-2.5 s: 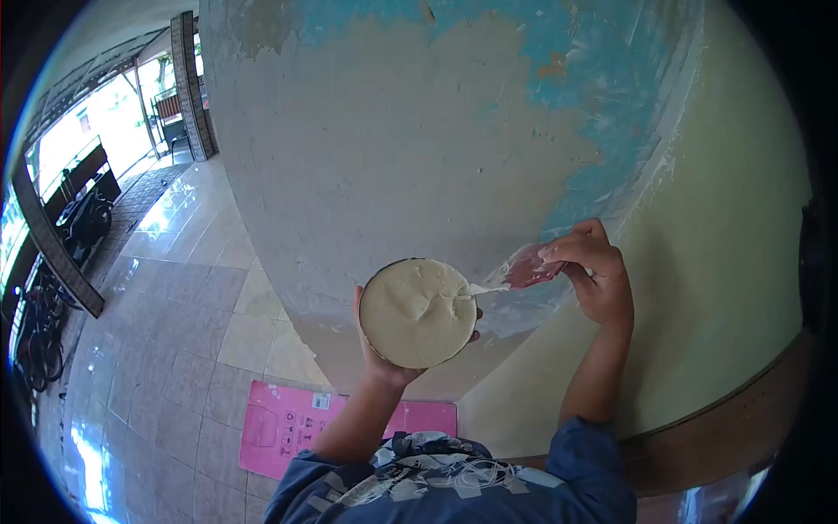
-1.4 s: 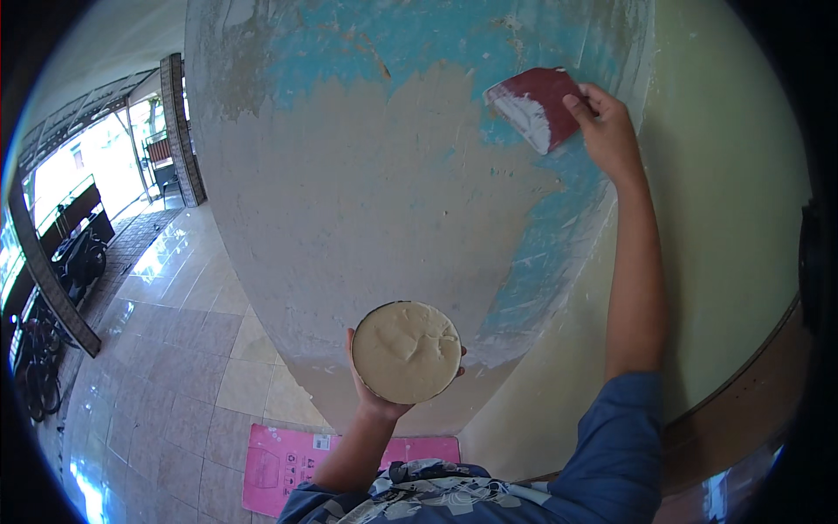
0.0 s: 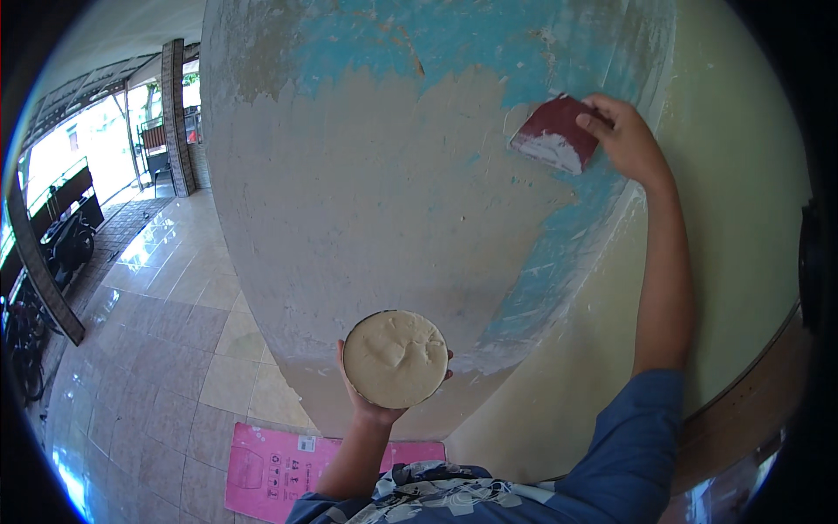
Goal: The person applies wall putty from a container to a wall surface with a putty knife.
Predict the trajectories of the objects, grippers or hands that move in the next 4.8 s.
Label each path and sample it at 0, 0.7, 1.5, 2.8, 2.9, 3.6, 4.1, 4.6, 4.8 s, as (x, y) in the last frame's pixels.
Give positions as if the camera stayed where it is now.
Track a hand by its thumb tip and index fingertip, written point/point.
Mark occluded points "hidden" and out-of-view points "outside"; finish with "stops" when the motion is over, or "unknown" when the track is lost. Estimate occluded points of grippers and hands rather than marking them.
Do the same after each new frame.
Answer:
red putty scraper: (558, 134) (568, 123) (554, 129) (565, 136) (570, 123) (559, 157) (549, 130) (562, 65) (536, 117)
right hand: (580, 107)/(579, 103) (586, 106)/(586, 99) (575, 99)/(576, 89) (581, 124)/(583, 117) (589, 113)/(590, 106) (578, 131)/(577, 123) (570, 106)/(572, 101) (581, 63)/(587, 55) (559, 90)/(563, 84)

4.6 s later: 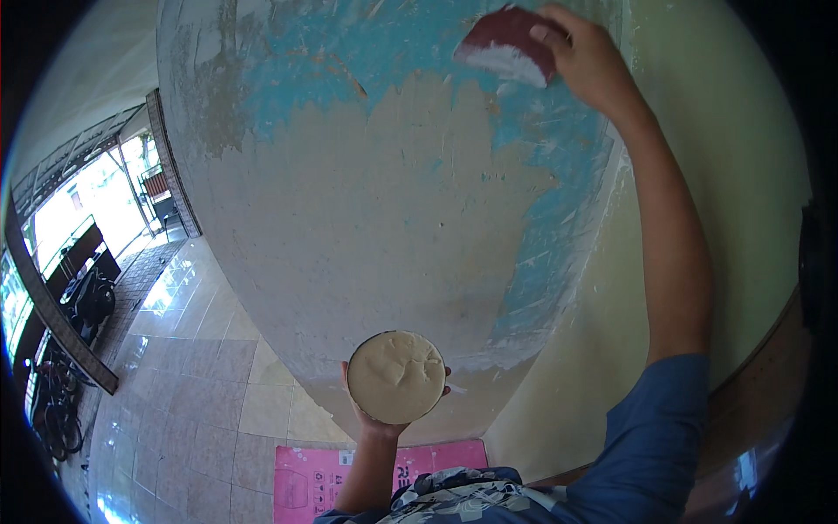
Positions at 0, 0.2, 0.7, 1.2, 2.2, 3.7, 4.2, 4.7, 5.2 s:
red putty scraper: (508, 47) (492, 110) (490, 82) (501, 39) (499, 152) (448, 357) (446, 368) (458, 359) (497, 228)
left hand: (341, 364)/(403, 339) (338, 366)/(399, 339) (342, 364)/(403, 337) (344, 362)/(405, 337) (340, 366)/(396, 338) (344, 366)/(386, 343) (343, 369)/(386, 345) (347, 367)/(389, 346) (348, 356)/(406, 338)
right hand: (527, 41)/(534, 29) (510, 75)/(515, 67) (515, 57)/(518, 38) (528, 28)/(538, 29) (518, 113)/(520, 100) (463, 329)/(452, 316) (462, 340)/(450, 330) (478, 332)/(462, 330) (523, 212)/(524, 214)

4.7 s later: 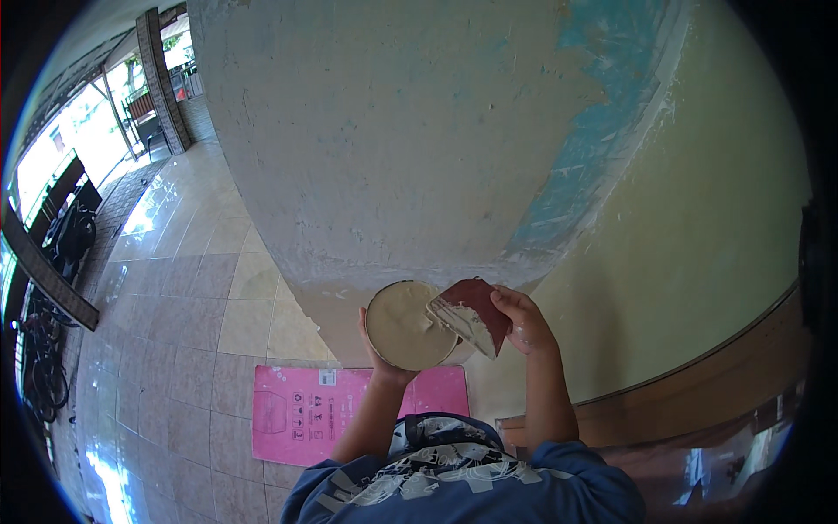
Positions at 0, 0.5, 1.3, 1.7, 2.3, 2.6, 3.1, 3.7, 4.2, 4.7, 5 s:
round container of beige putty: (411, 326) (416, 323) (406, 315) (404, 313) (397, 313) (398, 310) (389, 309) (402, 314) (413, 329) stops
red putty scraper: (471, 314) (542, 202) (614, 41) (628, 34) (612, 68) (639, 45) (612, 70) (484, 269) (463, 324) (453, 331) (457, 329)
left hand: (359, 312)/(404, 293) (364, 302)/(425, 288) (353, 297)/(414, 277) (352, 298)/(405, 277) (345, 298)/(403, 276) (343, 297)/(400, 272) (336, 303)/(391, 275) (349, 304)/(398, 282) (367, 316)/(407, 298) (363, 318)/(399, 300) unknown
right hand: (495, 291)/(478, 286) (572, 194)/(569, 194) (639, 33)/(640, 30) (650, 32)/(652, 29) (637, 50)/(639, 45) (658, 39)/(659, 34) (632, 56)/(633, 52) (515, 245)/(505, 242) (482, 301)/(473, 288) (469, 309)/(459, 297) (473, 310)/(463, 298)

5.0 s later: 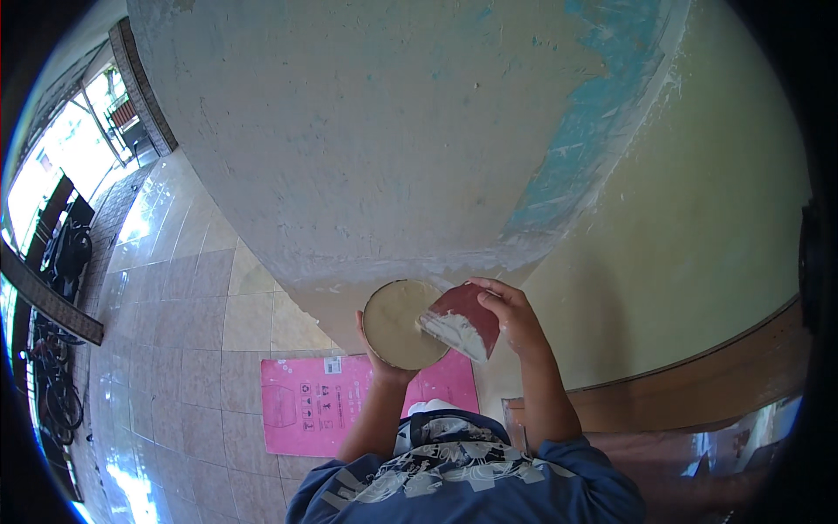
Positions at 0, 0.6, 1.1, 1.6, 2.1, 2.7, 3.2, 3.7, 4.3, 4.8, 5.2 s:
round container of beige putty: (407, 323) (414, 325) (434, 305) (456, 273) (471, 234) (466, 241) (461, 246) (451, 253) (446, 258) stops
red putty scraper: (462, 320) (477, 322) (503, 289) (521, 221) (603, 79) (601, 28) (590, 17) outside (599, 7) outside outside
right hand: (479, 297)/(467, 283) (500, 307)/(493, 304) (534, 296)/(531, 285) (561, 230)/(564, 219) (632, 87)/(628, 83) (630, 33)/(624, 29) (619, 4)/outside outside outside outside outside

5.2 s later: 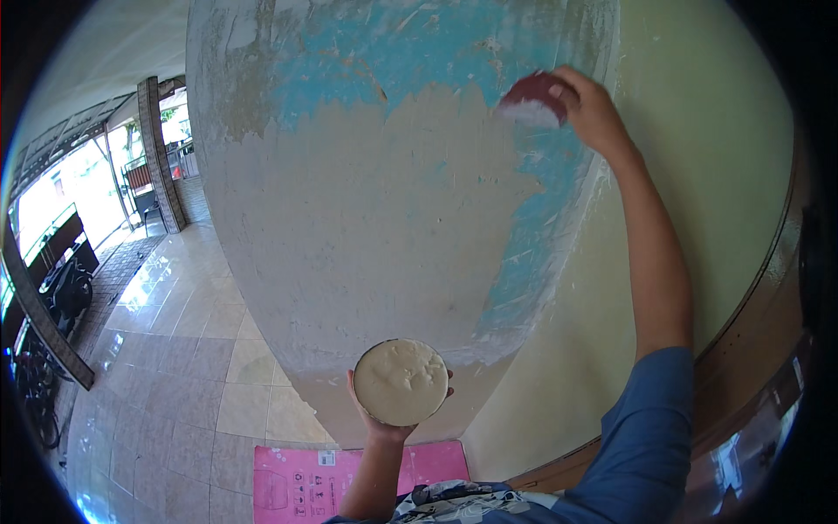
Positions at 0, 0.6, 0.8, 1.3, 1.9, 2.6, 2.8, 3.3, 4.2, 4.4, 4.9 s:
red putty scraper: (534, 101) (550, 125) (545, 99) (558, 85) (545, 119) (568, 91) (548, 132) (470, 340) (465, 372) (475, 363) (451, 386)
right hand: (553, 90)/(552, 81) (568, 106)/(565, 97) (564, 90)/(562, 78) (578, 79)/(579, 70) (566, 99)/(565, 88) (585, 89)/(585, 83) (565, 116)/(564, 104) (491, 318)/(486, 311) (482, 353)/(476, 353) (494, 347)/(485, 338) (468, 363)/(459, 352)

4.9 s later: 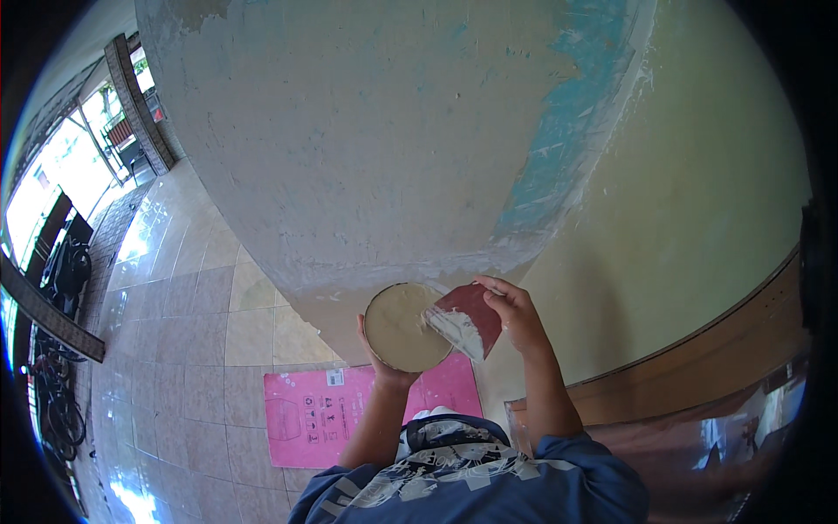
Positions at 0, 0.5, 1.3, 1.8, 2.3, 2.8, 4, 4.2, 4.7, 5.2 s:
round container of beige putty: (409, 327) (408, 327) (411, 329) (413, 331) (409, 335) (407, 330) (403, 339) (402, 343) (411, 345) (405, 348)
red putty scraper: (465, 320) (458, 325) (466, 324) (483, 318) (600, 117) (606, 47) (602, 45) (606, 52) (579, 53) (576, 45)
right hand: (484, 295)/(473, 281) (476, 297)/(465, 282) (485, 296)/(473, 282) (503, 312)/(505, 301) (629, 120)/(629, 112) (631, 41)/(630, 34) (628, 36)/(625, 26) (631, 41)/(628, 34) (608, 31)/(604, 18) (599, 17)/(595, 8)

